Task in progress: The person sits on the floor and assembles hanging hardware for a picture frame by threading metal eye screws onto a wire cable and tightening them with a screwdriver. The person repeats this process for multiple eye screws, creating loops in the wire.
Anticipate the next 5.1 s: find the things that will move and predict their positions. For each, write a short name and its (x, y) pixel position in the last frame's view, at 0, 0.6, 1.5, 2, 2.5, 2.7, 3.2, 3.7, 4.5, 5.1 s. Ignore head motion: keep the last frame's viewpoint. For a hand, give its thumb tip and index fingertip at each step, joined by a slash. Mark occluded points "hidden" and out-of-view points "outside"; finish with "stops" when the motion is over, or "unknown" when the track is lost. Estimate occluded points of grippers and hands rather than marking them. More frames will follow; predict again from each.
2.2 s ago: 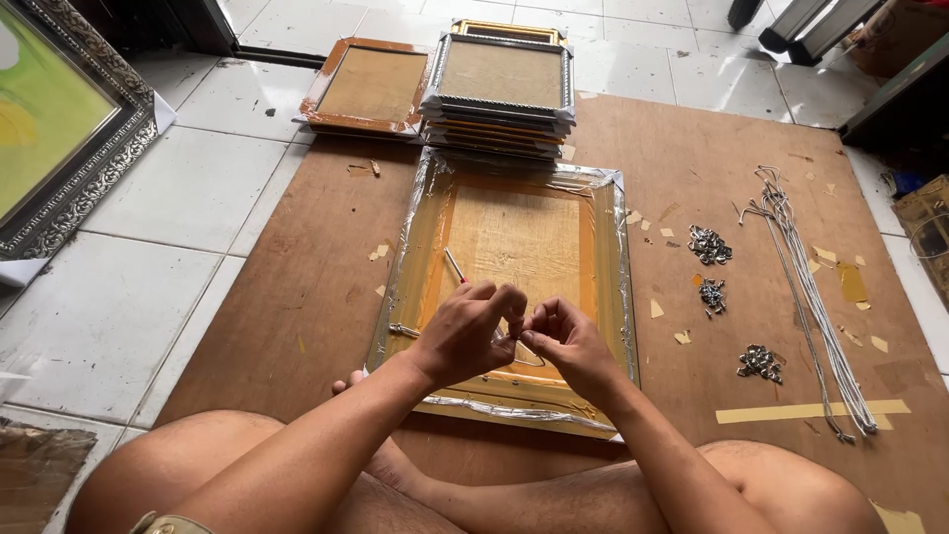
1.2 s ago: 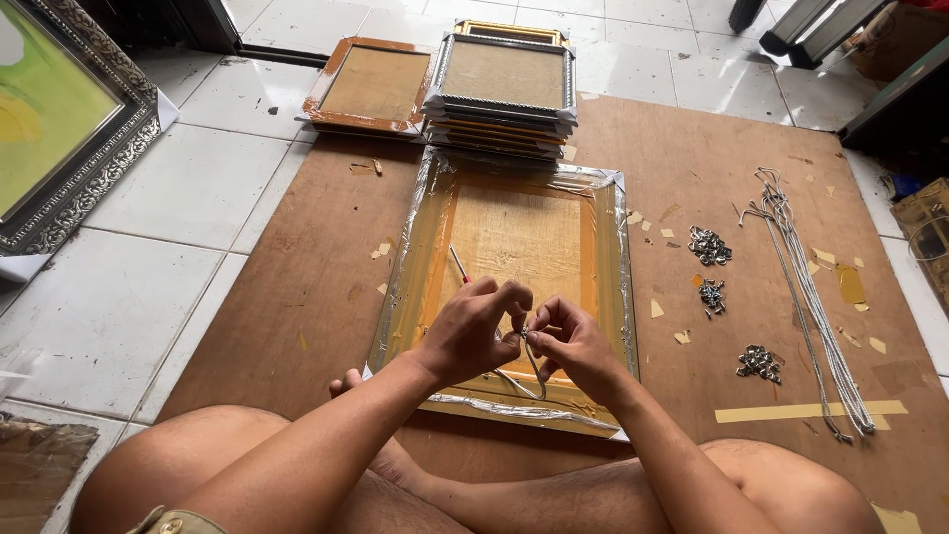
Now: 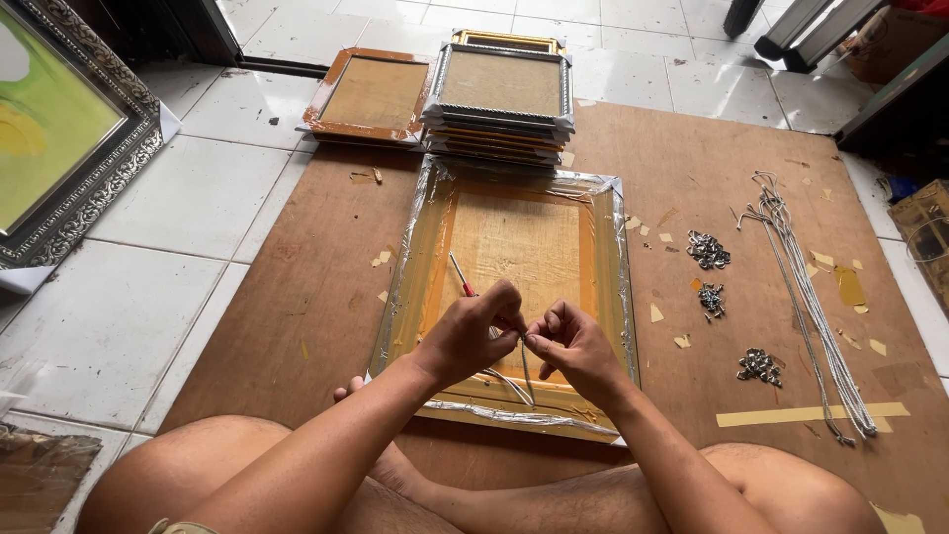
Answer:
white hanging cord: (522, 390) (544, 364) (527, 385) (542, 365) (542, 373) (541, 377) (538, 381) (539, 381) (515, 387) (518, 392)
left hand: (518, 333)/(518, 317) (525, 341)/(524, 318) (517, 335)/(523, 335) (524, 341)/(524, 326) (517, 337)/(525, 308) (512, 330)/(520, 303) (510, 322)/(512, 293) (511, 327)/(517, 298) (515, 336)/(519, 312) (520, 339)/(526, 312)
right hand: (523, 340)/(551, 332) (542, 327)/(578, 325) (525, 350)/(540, 336) (537, 328)/(561, 324) (528, 332)/(528, 326) (534, 327)/(539, 324) (531, 323)/(524, 322) (523, 330)/(520, 329) (548, 318)/(545, 330) (526, 334)/(539, 321)

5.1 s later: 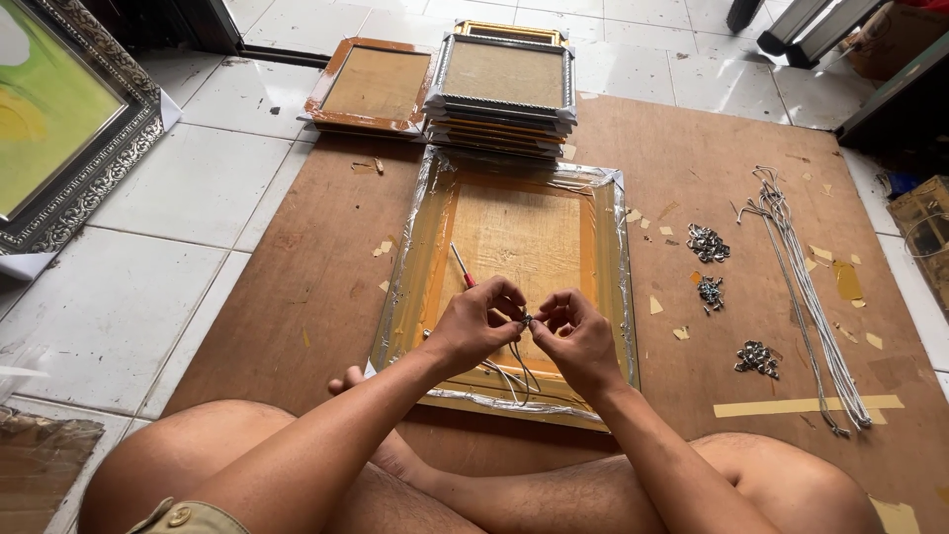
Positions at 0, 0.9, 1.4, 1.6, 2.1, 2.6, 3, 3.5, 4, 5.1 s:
white hanging cord: (519, 383) (530, 388) (532, 387) (532, 387) (531, 388) (522, 347) stops
left hand: (521, 329)/(527, 304) (521, 335)/(523, 298) (518, 330)/(516, 298) (519, 329)/(515, 296) (525, 334)/(522, 301) (521, 320)/(512, 289) (517, 320)/(515, 290) (517, 322)/(511, 290) stops
right hand: (528, 325)/(540, 313) (535, 333)/(548, 341) (538, 328)/(549, 333) (533, 331)/(551, 335) (536, 328)/(547, 338) (526, 323)/(552, 322) (529, 329)/(556, 336) (534, 322)/(548, 326) (525, 330)/(545, 335) (526, 324)/(538, 338)

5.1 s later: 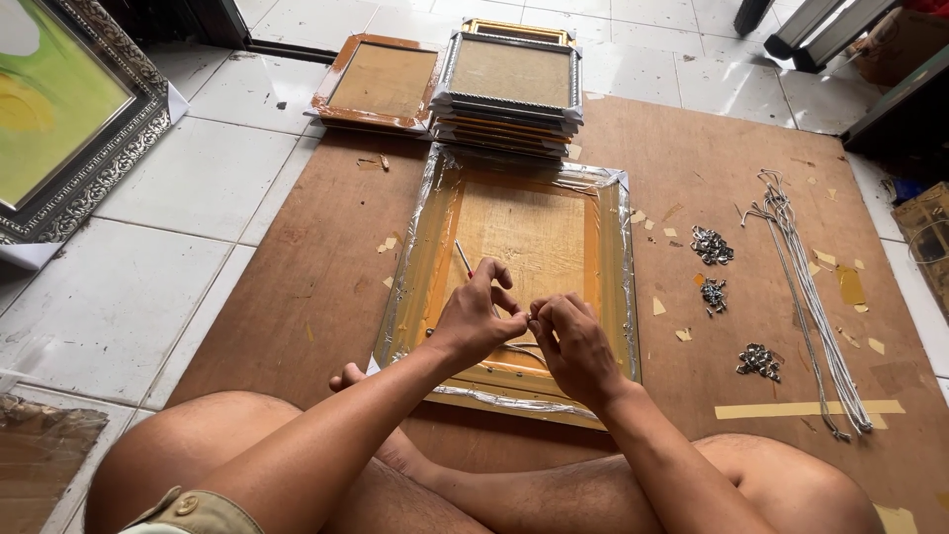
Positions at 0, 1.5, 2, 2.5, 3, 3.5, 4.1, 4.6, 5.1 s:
white hanging cord: (526, 349) (541, 351) (548, 355) (529, 354) (529, 364) (554, 353) stops
small metal ring hanger: (529, 317) (525, 314) (524, 315) (524, 317) (518, 308) (496, 304) (513, 310) (529, 316) (529, 319)
left hand: (523, 320)/(510, 287) (516, 315)/(506, 286) (516, 319)/(510, 291) (512, 314)/(526, 313) (515, 304)/(519, 301) (496, 306)/(495, 298) (526, 339)/(516, 303) (530, 330)/(529, 308) (526, 324)/(527, 314)
right hand: (532, 321)/(543, 335) (533, 311)/(544, 298) (542, 304)/(539, 300) (541, 311)/(535, 321) (526, 313)/(526, 306) (564, 317)/(563, 320) (521, 322)/(522, 319) (533, 314)/(530, 324) (535, 311)/(528, 325)

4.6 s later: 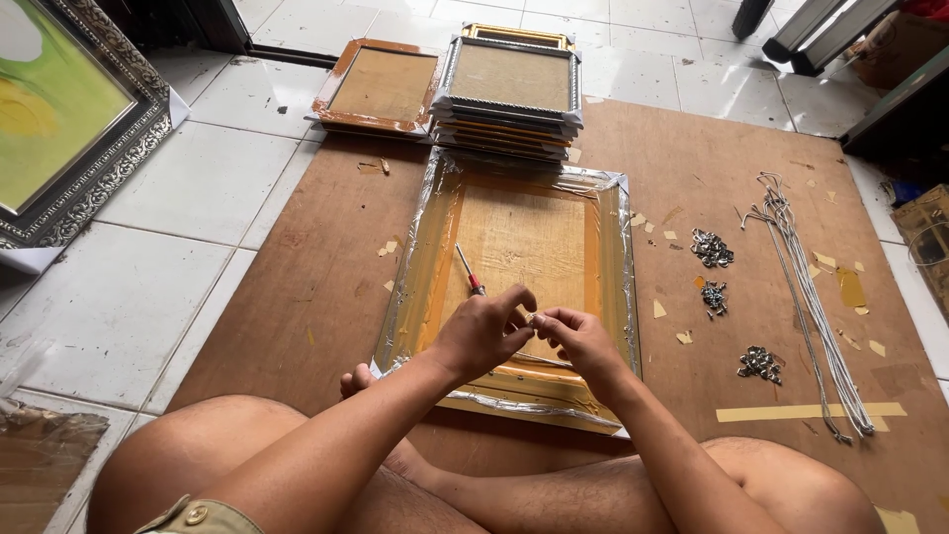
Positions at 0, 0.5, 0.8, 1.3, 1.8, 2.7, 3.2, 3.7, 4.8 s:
left hand: (530, 333)/(530, 312) (527, 327)/(528, 318) (522, 330)/(524, 320) (521, 330)/(518, 312) (520, 330)/(524, 320) (520, 328)/(532, 303) (525, 327)/(527, 300) (529, 321)/(517, 293) (521, 328)/(499, 298)

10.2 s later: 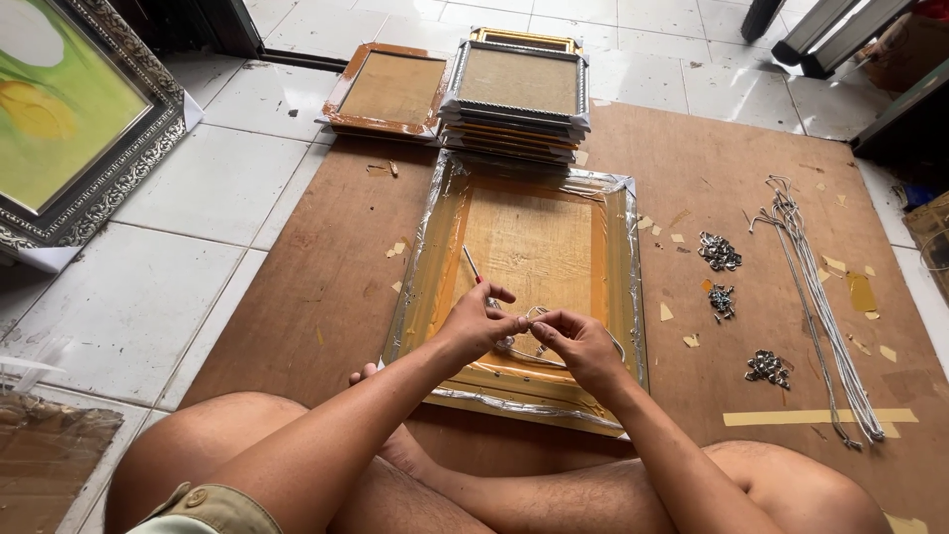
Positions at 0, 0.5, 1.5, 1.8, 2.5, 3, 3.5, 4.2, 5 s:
white hanging cord: (549, 362) (550, 362) (553, 364) (552, 363) (553, 360) (577, 352) stops
small metal ring hanger: (529, 322) (536, 325) (539, 317) (537, 317) (535, 322) (577, 340) (754, 330) hidden hidden
small metal ring hanger: hidden hidden hidden hidden hidden hidden hidden (782, 350) (544, 326)
left hand: (526, 324)/(513, 302) (536, 333)/(521, 297) (534, 323)/(527, 290) (532, 321)/(523, 287) (532, 325)/(514, 297) (500, 278)/(503, 286) (505, 287)/(511, 296) (524, 295)/(532, 306) (525, 322)/(516, 296)
right hand: (530, 326)/(525, 320) (533, 328)/(530, 329) (534, 325)/(533, 316) (533, 326)/(533, 320) (539, 323)/(531, 327) (586, 345)/(580, 332) (755, 327)/(754, 322) (795, 346)/(782, 342) (552, 334)/(546, 326)

